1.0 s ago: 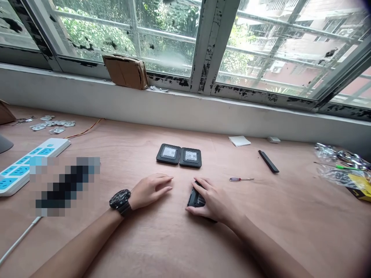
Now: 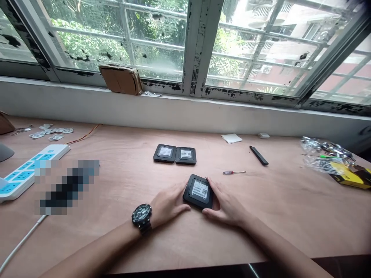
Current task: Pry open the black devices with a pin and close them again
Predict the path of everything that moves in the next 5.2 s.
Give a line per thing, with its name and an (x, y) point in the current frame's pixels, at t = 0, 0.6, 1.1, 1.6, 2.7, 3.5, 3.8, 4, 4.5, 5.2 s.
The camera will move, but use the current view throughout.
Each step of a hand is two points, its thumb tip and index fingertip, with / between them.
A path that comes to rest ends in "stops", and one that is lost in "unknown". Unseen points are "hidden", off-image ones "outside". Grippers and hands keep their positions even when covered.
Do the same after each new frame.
small screwdriver pin with red handle: (233, 173) (233, 173) (233, 173) (233, 173) (233, 173) (226, 169) (219, 170) (216, 172) (212, 173) (211, 176)
left hand: (190, 210)/(191, 180) (189, 203)/(192, 184) (184, 214)/(202, 200) (182, 219)/(201, 200) (184, 204)/(188, 187) (193, 211)/(191, 181) (193, 213)/(194, 177) unknown
right hand: (205, 211)/(208, 177) (207, 208)/(207, 178) (209, 209)/(205, 181) (204, 209)/(203, 182) (221, 182)/(216, 173) (228, 164)/(226, 162) (225, 164)/(220, 163) (221, 167)/(216, 166) (214, 170)/(208, 166) (213, 170)/(210, 171)

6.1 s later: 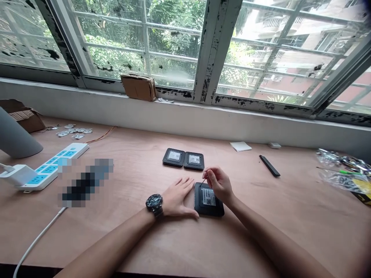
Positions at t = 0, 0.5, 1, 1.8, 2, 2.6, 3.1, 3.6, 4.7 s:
black square device with label: (209, 199) (209, 199) (209, 196) (150, 169) (152, 155) (168, 156) stops
black square device with green circuit board: (194, 161) (194, 161) (194, 161) (194, 161) (196, 162) (207, 196) (208, 199) (215, 201) (215, 202)
black device cover with label: (194, 160) (194, 160) (194, 160) (194, 160) (196, 160) (207, 194) (208, 196) (215, 199) (215, 200)
small screwdriver pin with red handle: (205, 178) (221, 172) (244, 176) (239, 182) (239, 182) (239, 182) (239, 179) (240, 175) (231, 183)
left hand: (199, 222)/(198, 181) (196, 219)/(198, 181) (211, 223)/(213, 201) (161, 179)/(161, 163) (163, 168)/(161, 151) (181, 168)/(179, 154) (208, 200)/(205, 186) (204, 200)/(209, 187) (211, 217)/(210, 199)
right hand: (210, 172)/(205, 173) (220, 168)/(223, 169) (237, 176)/(239, 176) (201, 175)/(198, 164) (199, 174)/(197, 165) (216, 220)/(209, 203) (230, 177)/(227, 175) (236, 175)/(236, 175) (237, 175)/(229, 170)

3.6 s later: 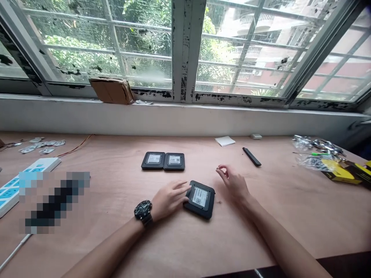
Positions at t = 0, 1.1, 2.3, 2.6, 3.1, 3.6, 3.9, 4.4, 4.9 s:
small screwdriver pin with red handle: (221, 171) (212, 181) (193, 181) (209, 180) (231, 179) stops
left hand: (188, 201)/(193, 187) (196, 217)/(194, 199) unknown
right hand: (218, 172)/(219, 171) (216, 172)/(209, 168) (195, 173)/(193, 174) (214, 175)/(214, 175) (207, 188)/(204, 186) (196, 187)/(202, 187) (194, 186)/(201, 188) (200, 187)/(203, 189) (201, 179)/(203, 185)

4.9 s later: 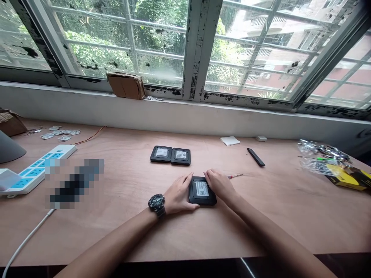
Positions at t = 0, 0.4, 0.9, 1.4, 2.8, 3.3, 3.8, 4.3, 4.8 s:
black square device with green circuit board: (202, 191) (202, 192) (202, 192) (201, 192) (176, 190) (178, 189) (178, 189) (192, 189) (189, 191)
black device cover with label: (202, 188) (202, 189) (202, 189) (201, 189) (210, 190) (208, 191) (208, 191) (224, 182) (193, 189)
left hand: (198, 207)/(196, 172) (197, 207)/(196, 172) (197, 208)/(195, 172) (196, 208)/(195, 171) (175, 204)/(171, 177) (166, 207)/(165, 177) (162, 206)/(163, 175) (178, 202)/(182, 173) (167, 177)/(170, 169)
right hand: (206, 174)/(208, 179) (206, 173)/(207, 179) (198, 177)/(208, 179) (196, 180)/(207, 180) (223, 185)/(219, 189) (222, 200)/(220, 172) (222, 210)/(215, 172) (229, 188)/(229, 162) (192, 209)/(181, 175)

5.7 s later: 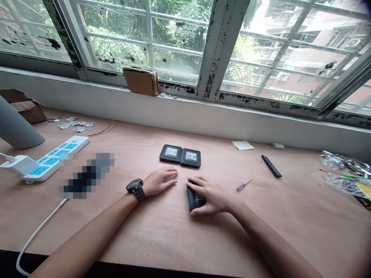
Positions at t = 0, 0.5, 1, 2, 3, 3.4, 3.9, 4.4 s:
small screwdriver pin with red handle: (243, 186) (243, 186) (243, 186) (243, 186) (243, 186) (239, 182) (233, 176) (213, 175)
left hand: (177, 182)/(180, 174) (177, 182)/(181, 174) (179, 185)/(182, 178) (193, 209)/(202, 203) (193, 209)/(201, 203) (184, 191)/(191, 186) (192, 208)/(194, 179) (187, 205)/(190, 178)
right hand: (194, 219)/(185, 183) (197, 221)/(185, 185) (209, 216)/(203, 176) (205, 209)/(207, 180) (206, 206)/(207, 181) (239, 188)/(235, 183) (241, 169)/(237, 166) (219, 170)/(212, 167)

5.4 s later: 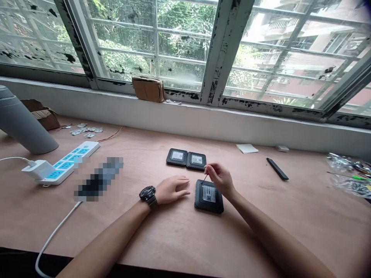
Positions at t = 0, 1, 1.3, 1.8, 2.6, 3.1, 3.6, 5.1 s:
black square device with green circuit board: (209, 196) (210, 196) (212, 197) (187, 194) (154, 160) (162, 152) (167, 154) (174, 154)
black device cover with label: (209, 194) (211, 194) (213, 195) (188, 192) (156, 158) (164, 150) (168, 152) (175, 153)
black square device with label: (197, 161) (197, 161) (197, 161) (197, 161) (197, 161) (197, 161) (204, 162) (215, 198)
small screwdriver pin with red handle: (207, 174) (246, 175) hidden hidden hidden hidden (246, 187) (246, 180)
left hand: (190, 194)/(194, 184) (200, 191)/(204, 184) (225, 198)/(223, 183) (194, 183)/(189, 176) (160, 162)/(158, 155) (170, 156)/(167, 147) (177, 158)/(174, 149) (196, 199)/(210, 192)
right hand: (208, 167)/(205, 169) (240, 174)/(243, 173) (233, 178)/(234, 179) (234, 179)/(234, 181) (233, 189)/(233, 191) (228, 186)/(226, 186) (205, 175)/(201, 162) (250, 174)/(246, 171)

